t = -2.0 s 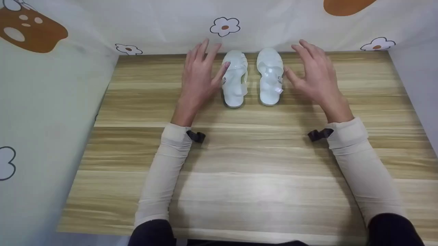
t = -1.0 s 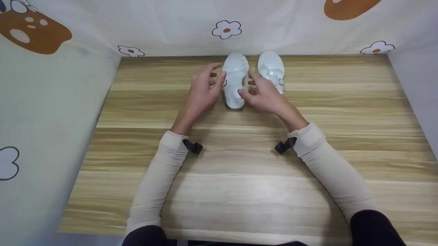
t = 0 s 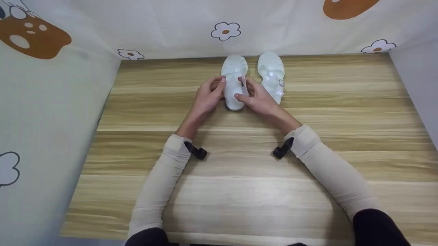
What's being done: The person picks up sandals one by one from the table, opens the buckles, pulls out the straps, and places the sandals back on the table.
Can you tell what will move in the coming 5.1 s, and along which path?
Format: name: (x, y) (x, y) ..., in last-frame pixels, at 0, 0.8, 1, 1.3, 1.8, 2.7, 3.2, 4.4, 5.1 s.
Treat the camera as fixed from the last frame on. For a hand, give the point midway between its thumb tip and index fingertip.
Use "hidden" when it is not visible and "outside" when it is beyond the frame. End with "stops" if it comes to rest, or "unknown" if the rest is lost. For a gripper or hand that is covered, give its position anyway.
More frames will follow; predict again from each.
white buckle sandal: (235, 83) (239, 83) (242, 85) (244, 90) (244, 104) (245, 111) stops
left hand: (223, 81) (229, 90) (231, 93) (233, 98) (234, 112) (235, 117) (235, 118) (233, 120) (236, 122)
right hand: (234, 88) (241, 94) (245, 97) (248, 104) (248, 118) (251, 102) (237, 119) (238, 122) (240, 122)

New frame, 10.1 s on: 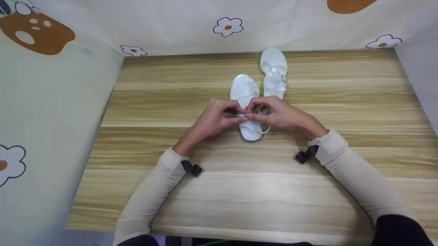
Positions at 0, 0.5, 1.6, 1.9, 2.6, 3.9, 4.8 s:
white buckle sandal: (248, 107) (248, 107) (248, 107) (248, 107) (248, 107) (248, 108) (236, 83)
left hand: (244, 120) (244, 119) (243, 117) (244, 116) (232, 107) (237, 115) (223, 88)
right hand: (246, 119) (246, 119) (250, 116) (247, 114) (253, 98) (254, 112) (240, 88)

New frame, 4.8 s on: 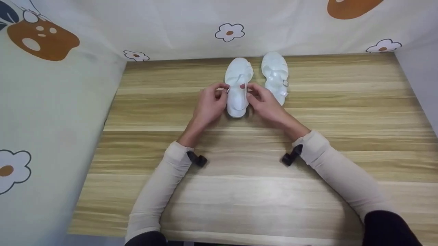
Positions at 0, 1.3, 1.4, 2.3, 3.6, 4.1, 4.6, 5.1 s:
white buckle sandal: (276, 80) (276, 80) (276, 80) (276, 80) (270, 98) (267, 108) stops
left hand: (225, 93) (232, 75) (241, 75) (268, 77) (262, 101) (260, 110) (267, 107) (277, 120)
right hand: (241, 93) (254, 80) (260, 79) (285, 81) (280, 106) (277, 117) stops

